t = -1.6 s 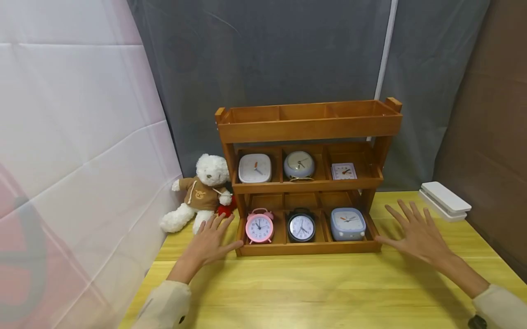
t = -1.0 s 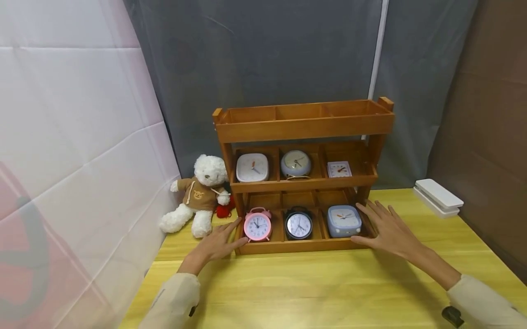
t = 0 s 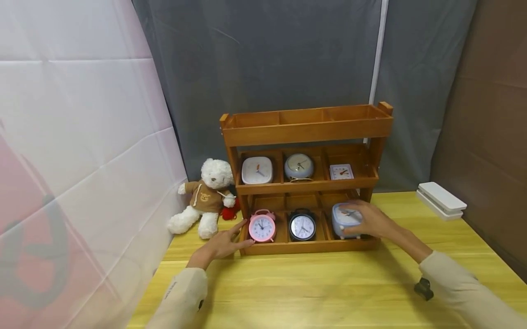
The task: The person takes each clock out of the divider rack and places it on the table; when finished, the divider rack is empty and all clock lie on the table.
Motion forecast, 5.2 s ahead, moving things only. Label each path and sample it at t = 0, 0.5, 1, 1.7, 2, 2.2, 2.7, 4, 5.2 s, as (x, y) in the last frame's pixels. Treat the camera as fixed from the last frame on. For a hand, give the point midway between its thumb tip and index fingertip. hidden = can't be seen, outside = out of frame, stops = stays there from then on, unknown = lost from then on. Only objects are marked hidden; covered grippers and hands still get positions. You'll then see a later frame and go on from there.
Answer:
light blue square alarm clock: (348, 219) (371, 216) (394, 213) (383, 205) stops
right hand: (329, 220) (351, 215) (373, 211) (365, 206) (362, 203) (363, 202) (369, 204) (322, 221) (289, 228)

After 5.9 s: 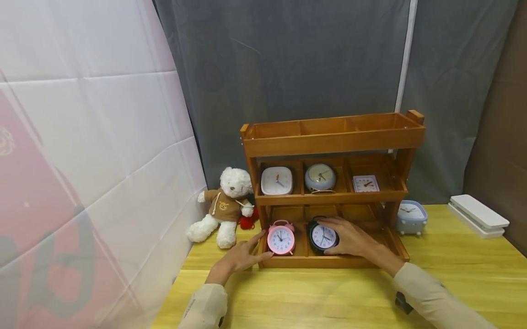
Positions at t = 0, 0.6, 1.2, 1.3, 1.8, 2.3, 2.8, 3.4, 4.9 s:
black twin-bell alarm clock: (324, 236) (346, 232) (385, 233) (393, 233) (427, 241) (442, 253) (443, 240) (439, 225) (437, 224)
right hand: (309, 237) (329, 234) (368, 235) (375, 236) (407, 244) (423, 253) (426, 242) (423, 225) (394, 232)

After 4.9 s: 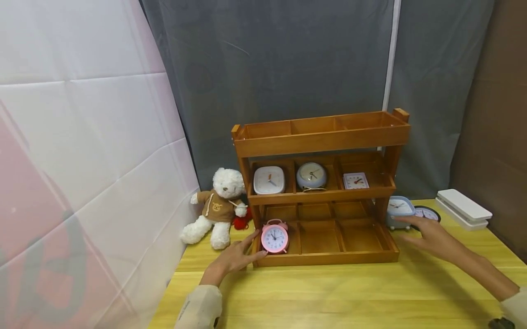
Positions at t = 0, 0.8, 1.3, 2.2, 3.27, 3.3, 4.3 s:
pink twin-bell alarm clock: (274, 239) (274, 239) (274, 239) (274, 238) (294, 230) (296, 230) (360, 229)
right hand: (384, 228) (339, 231) (311, 232) (268, 239) (281, 232) (283, 233) (347, 231)

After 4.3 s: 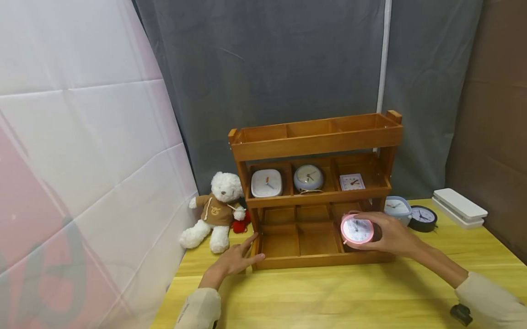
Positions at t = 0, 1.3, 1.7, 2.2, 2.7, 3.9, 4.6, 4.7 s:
pink twin-bell alarm clock: (357, 229) (411, 242) (407, 244) stops
right hand: (345, 232) (398, 243) (394, 244) (388, 238) (382, 220) (340, 178) stops

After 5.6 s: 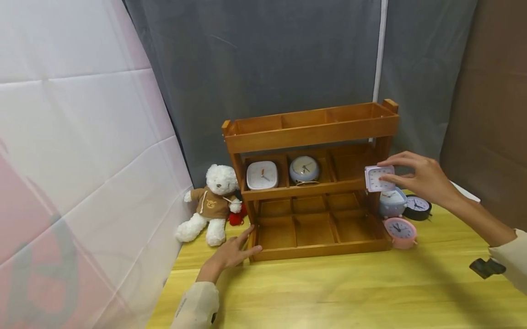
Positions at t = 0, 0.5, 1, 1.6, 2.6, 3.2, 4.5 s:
small lavender square clock: (380, 178) (417, 197) (434, 218) (432, 230) (424, 229) stops
right hand: (370, 174) (406, 192) (421, 212) (420, 221) (410, 225) (409, 221) (382, 195)

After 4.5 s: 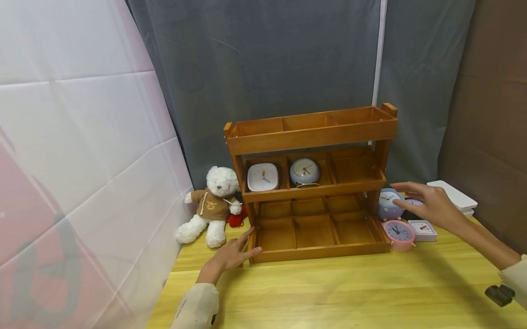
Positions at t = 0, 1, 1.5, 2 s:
right hand: (381, 197) (330, 171) (306, 170) (291, 172)

